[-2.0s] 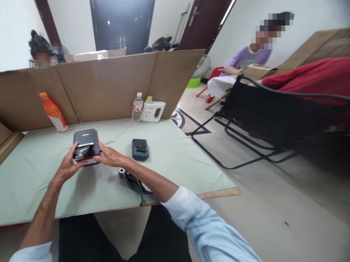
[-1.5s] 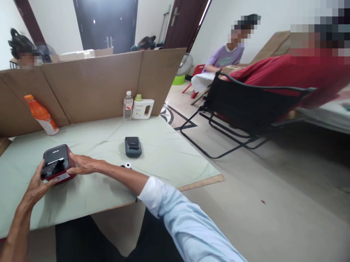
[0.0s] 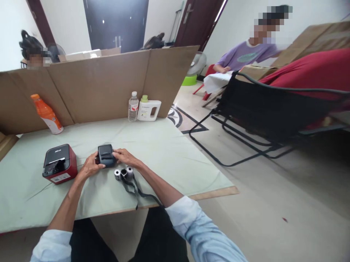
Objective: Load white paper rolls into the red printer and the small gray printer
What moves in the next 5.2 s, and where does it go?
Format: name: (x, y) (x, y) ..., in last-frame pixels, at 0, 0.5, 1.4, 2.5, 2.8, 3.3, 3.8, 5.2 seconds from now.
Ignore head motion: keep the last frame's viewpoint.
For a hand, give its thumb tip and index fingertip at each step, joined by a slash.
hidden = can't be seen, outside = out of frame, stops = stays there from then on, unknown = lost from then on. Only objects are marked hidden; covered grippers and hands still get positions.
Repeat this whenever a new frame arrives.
white paper roll with dark tail: (118, 174) (118, 174) (118, 174) (118, 174) (118, 174) (118, 174) (118, 174) (107, 173)
left hand: (106, 165)/(105, 154) (106, 162)/(103, 150) (105, 151)/(105, 154) (103, 155)/(104, 158) (105, 158)/(106, 157) (105, 156)/(106, 159) (106, 161)/(107, 161) (106, 176)/(114, 168)
right hand: (111, 155)/(111, 158) (115, 156)/(112, 154) (115, 158)/(113, 154) (115, 158)/(113, 153) (115, 157)/(113, 153) (115, 157)/(113, 153) (116, 157)/(114, 153) (117, 156)/(118, 159)

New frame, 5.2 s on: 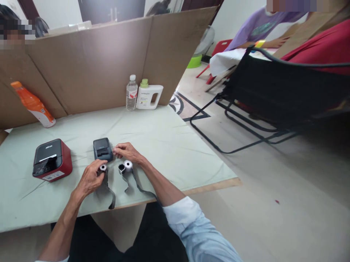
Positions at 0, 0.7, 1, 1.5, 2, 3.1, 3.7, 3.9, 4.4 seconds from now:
left hand: (101, 172)/(109, 163) (97, 163)/(99, 156) (96, 155)/(100, 148) (98, 151)/(101, 151) (99, 160)/(96, 147) (103, 164)/(98, 157) (103, 159)/(98, 151) stops
right hand: (113, 151)/(114, 154) (112, 153)/(111, 152) (112, 153)/(112, 152) (111, 154)/(110, 148) (110, 155)/(108, 147) (110, 162)/(106, 147) stops

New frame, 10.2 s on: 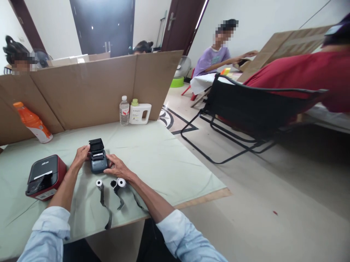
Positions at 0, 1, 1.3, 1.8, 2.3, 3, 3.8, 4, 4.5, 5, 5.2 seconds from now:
paper roll with black center: (114, 185) (114, 185) (114, 185) (114, 185) (114, 185) (114, 185) (114, 185) (115, 183) (115, 181) (112, 161) (110, 158)
white paper roll with dark tail: (98, 155) (98, 155) (98, 155) (97, 154) (97, 153) (135, 171) (131, 180) (129, 180) (130, 176) hidden hidden
left hand: (92, 144)/(93, 149) (96, 152)/(98, 156) (97, 155)/(98, 156) (96, 153)/(99, 155) (97, 154)/(98, 155) (130, 171)/(133, 173) (106, 168)/(112, 165) (112, 185)/(119, 177) (112, 182)/(118, 180) (105, 157)/(109, 152) (102, 156)/(105, 151)
right hand: (103, 173)/(102, 155) (104, 158)/(101, 149) (97, 153)/(95, 154) (98, 155)/(97, 154) (97, 147)/(97, 150) (138, 171)/(140, 175) (142, 198)/(139, 198) (140, 195)/(138, 192) (134, 183)/(134, 179) (111, 166)/(111, 160) (109, 164)/(111, 165)

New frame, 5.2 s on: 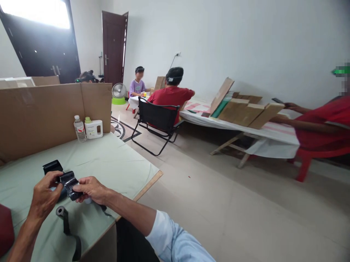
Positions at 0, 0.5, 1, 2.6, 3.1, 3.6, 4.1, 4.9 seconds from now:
small gray printer: (55, 174) (55, 174) (55, 174) (52, 187) (55, 185) (47, 192) (36, 202) (57, 187)
paper roll with black center: (68, 181) (66, 185) (57, 184) (58, 182) (57, 185) (55, 189) hidden hidden
left hand: (61, 182)/(64, 175) (59, 185)/(65, 179) (48, 185)/(54, 178) (59, 181)/(61, 182) (51, 174)/(36, 169) unknown
right hand: (69, 187)/(72, 189) (67, 189)/(75, 190) (61, 192)/(62, 188) (61, 188)/(62, 190) (63, 192)/(62, 192) (64, 192)/(62, 195) (67, 195)/(62, 197) (65, 192)/(63, 192)

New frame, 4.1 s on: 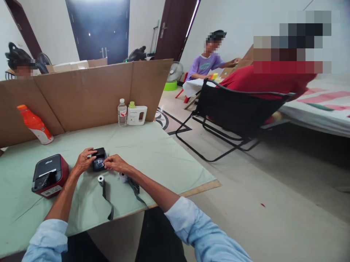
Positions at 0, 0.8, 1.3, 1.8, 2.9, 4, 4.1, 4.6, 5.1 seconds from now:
small gray printer: (99, 160) (108, 154) (110, 155) (111, 156) (106, 156) (97, 162) (98, 161) (111, 154) (132, 155)
left hand: (97, 156)/(98, 152) (94, 164)/(97, 152) (98, 164)/(97, 153) (97, 163)/(97, 153) (97, 164)/(96, 153) (98, 171)/(96, 154) (98, 171)/(97, 154) (106, 165)/(105, 151) (118, 165)/(118, 152)
right hand: (107, 165)/(103, 165) (105, 161)/(104, 162) (105, 161)/(104, 162) (102, 158)/(102, 152) (100, 161)/(103, 156) (107, 161)/(104, 157) (107, 162)/(104, 157) (116, 155)/(111, 151) (134, 156)/(130, 153)

